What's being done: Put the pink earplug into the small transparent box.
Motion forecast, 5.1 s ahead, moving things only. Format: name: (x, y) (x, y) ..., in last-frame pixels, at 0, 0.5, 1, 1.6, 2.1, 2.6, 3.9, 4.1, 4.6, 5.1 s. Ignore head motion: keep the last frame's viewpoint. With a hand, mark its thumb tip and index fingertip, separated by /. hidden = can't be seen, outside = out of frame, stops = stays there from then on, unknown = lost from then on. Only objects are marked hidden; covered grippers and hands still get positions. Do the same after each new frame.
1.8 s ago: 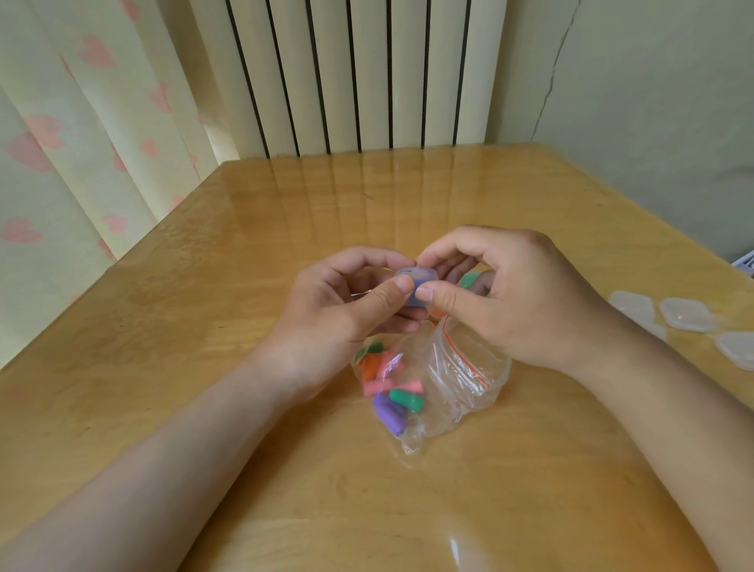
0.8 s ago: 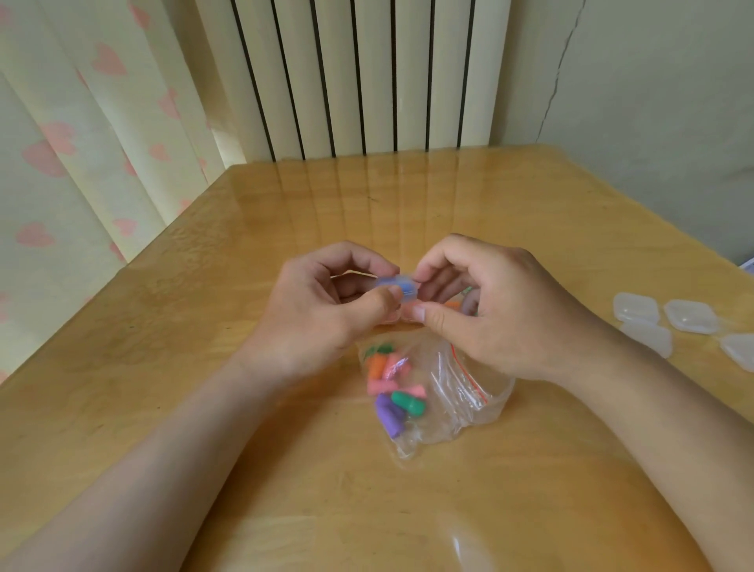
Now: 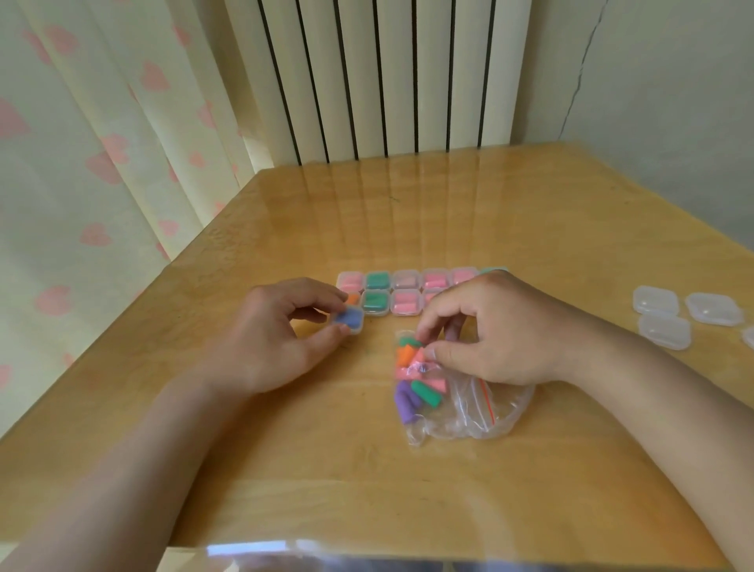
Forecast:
small transparent box with blue earplugs: (348, 320) (338, 325) (340, 326) (333, 326) (326, 326) stops
small transparent box: (664, 330) (664, 330) (664, 330) (664, 330) (683, 332) (570, 273) (445, 262) (445, 269) (430, 270) (428, 284)
left hand: (354, 326)/(346, 312) (334, 331)/(338, 317) (334, 333)/(337, 318) (423, 236)/(429, 233) (665, 334)/(699, 334) (589, 301)/(579, 263) (440, 280)/(432, 258) (440, 283)/(439, 261) (394, 239)/(407, 233) (424, 281)/(419, 252)
right hand: (425, 349)/(416, 345) (426, 351)/(415, 348) (427, 350)/(414, 346) (449, 285)/(442, 297) (674, 170)/(660, 184) (628, 199)/(613, 215) (458, 271)/(440, 258) (456, 287)/(438, 259) (455, 298)/(437, 261) (487, 388)/(491, 387)

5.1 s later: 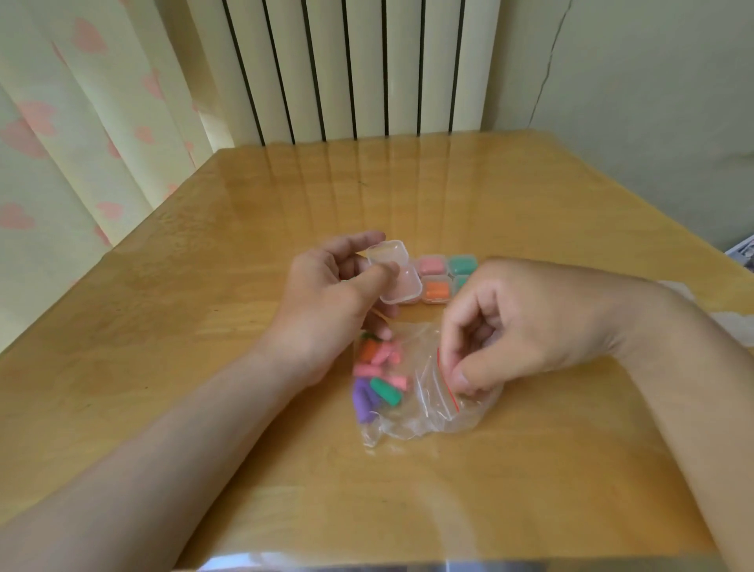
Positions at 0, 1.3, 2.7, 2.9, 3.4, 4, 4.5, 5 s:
clear zip bag of earplugs: (422, 386) (401, 374) (428, 383) (422, 385) (413, 374) (417, 371) (431, 374) (431, 374)
left hand: (390, 270)/(385, 238) (376, 264)/(375, 234) (392, 286)/(391, 230) (401, 288)/(399, 233) (389, 293)/(396, 242) (392, 292)/(399, 242) (406, 282)/(392, 229) (406, 278)/(394, 225)
right hand: (453, 381)/(457, 381) (420, 355)/(420, 351) (457, 339)/(449, 347) (441, 360)/(441, 378) (415, 346)/(423, 359) (432, 334)/(449, 335) (428, 286)/(409, 283) (412, 285)/(415, 272)

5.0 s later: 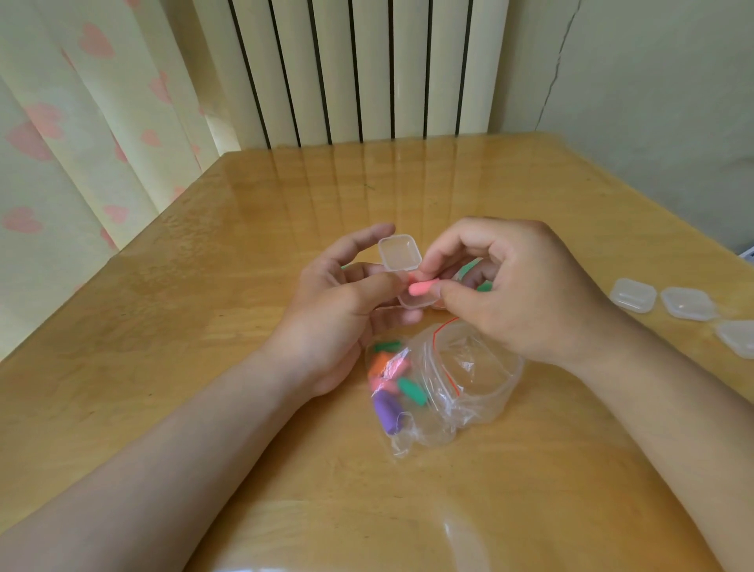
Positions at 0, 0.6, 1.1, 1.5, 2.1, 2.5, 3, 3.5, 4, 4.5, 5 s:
small transparent box: (408, 272) (406, 272) (416, 267) (418, 273) (416, 277) (395, 305) (355, 326) (344, 324) stops
clear zip bag of earplugs: (444, 383) (444, 383) (444, 383) (444, 383) (444, 383) (444, 383) (415, 407) (408, 402) (428, 391) stops
left hand: (415, 284)/(402, 230) (412, 286)/(403, 230) (415, 285)/(421, 242) (419, 278)/(417, 259) (418, 280)/(416, 271) (314, 251)/(345, 223) (284, 243)/(309, 217) (287, 243)/(315, 217) (311, 254)/(338, 232) (326, 267)/(355, 240) (344, 277)/(381, 255)
right hand: (421, 291)/(424, 279) (430, 290)/(423, 284) (422, 293)/(411, 208) (426, 277)/(420, 270) (427, 282)/(423, 273) (394, 314)/(403, 306) (350, 327)/(357, 327) (331, 330)/(351, 334) (386, 280)/(390, 296) (588, 302)/(585, 272) (585, 285)/(583, 274)

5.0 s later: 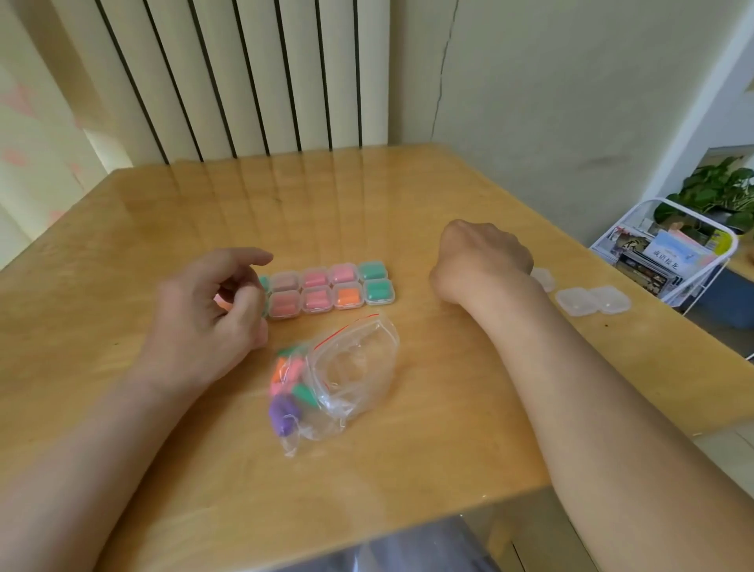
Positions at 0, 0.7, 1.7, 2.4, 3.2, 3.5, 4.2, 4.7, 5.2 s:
small transparent box: hidden (301, 278) (291, 286) (280, 278) (305, 294) (305, 292) (285, 287) stops
clear zip bag of earplugs: (333, 380) (333, 380) (333, 380) (330, 389) (322, 389) (324, 386) (320, 356) (310, 357) (302, 359)
left hand: (242, 288)/(275, 264) (293, 278)/(294, 269) (263, 254)/(271, 263) (273, 260)/(276, 241) (300, 284)/(306, 257) (298, 285)/(304, 258) (278, 280)/(287, 260) (287, 281)/(294, 262) (287, 278)/(292, 257)
right hand: (460, 273)/(456, 264) (302, 303)/(295, 258) (303, 315)/(288, 262) (346, 375)/(338, 381) (314, 382)/(303, 400) (306, 372)/(325, 383) (313, 343)/(339, 351) (287, 353)/(314, 349) (291, 347)/(304, 343)

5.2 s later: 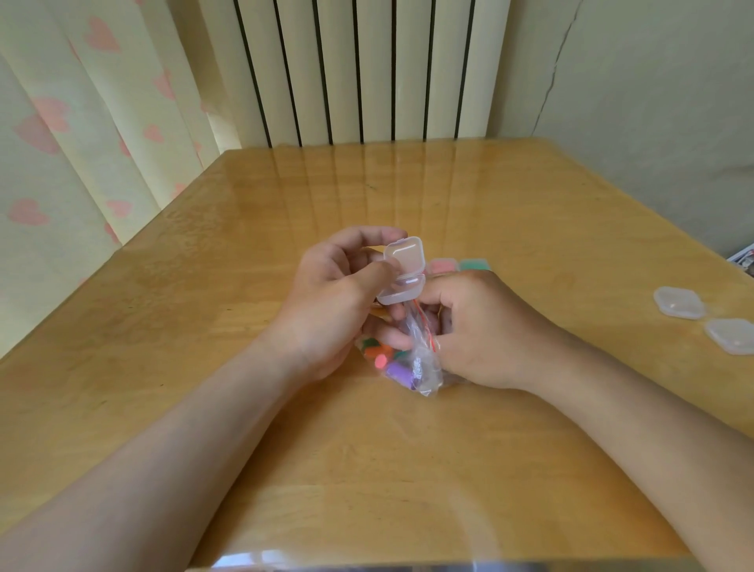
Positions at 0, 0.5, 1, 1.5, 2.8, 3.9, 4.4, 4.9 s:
small transparent box: (404, 271) (408, 279) (413, 287) (421, 276) (407, 275) (411, 264) (398, 256) (418, 260)
clear zip bag of earplugs: (409, 353) (428, 350) (437, 358) (438, 360) (410, 392) (381, 389) (416, 378) (428, 377)
pink earplug: hidden hidden (429, 278) (415, 282) (414, 279) (418, 272) (410, 263) (426, 265)
pink earplug: hidden hidden hidden hidden hidden hidden (431, 318) (455, 263)
left hand: (401, 267)/(408, 246) (402, 265)/(417, 237) (407, 271)/(422, 232) (400, 281)/(420, 230) (421, 278)/(408, 262) (418, 274)/(410, 262) (411, 272)/(400, 256) (426, 267)/(411, 249)
right hand: (395, 338)/(409, 336) (430, 324)/(432, 325) (428, 287)/(412, 274) (416, 285)/(401, 272) (408, 368)/(404, 384) (391, 359)/(404, 362) (435, 321)/(426, 320) (464, 257)/(437, 249)

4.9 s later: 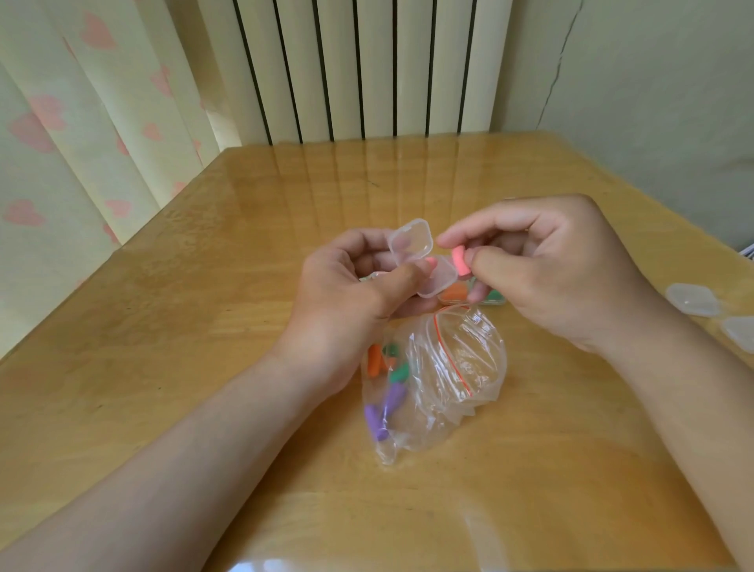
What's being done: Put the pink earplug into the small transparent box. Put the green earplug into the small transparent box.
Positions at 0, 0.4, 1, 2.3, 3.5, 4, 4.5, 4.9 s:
small transparent box: (422, 258) (430, 259) (431, 258) (437, 266) (398, 310) (392, 320) stops
pink earplug: (461, 261) (447, 266) (435, 278) hidden hidden hidden hidden hidden
left hand: (430, 265)/(415, 247) (432, 267)/(426, 251) (420, 259)/(428, 246) (430, 265)/(428, 256) (337, 241)/(363, 220) (337, 251)/(363, 237) (365, 321)/(390, 253) (363, 324)/(385, 250)
right hand: (470, 255)/(441, 247) (440, 265)/(438, 242) (434, 276)/(434, 246) (438, 266)/(433, 261) (409, 320)/(402, 310) (395, 329)/(394, 325) (403, 329)/(394, 323) (409, 329)/(390, 319)

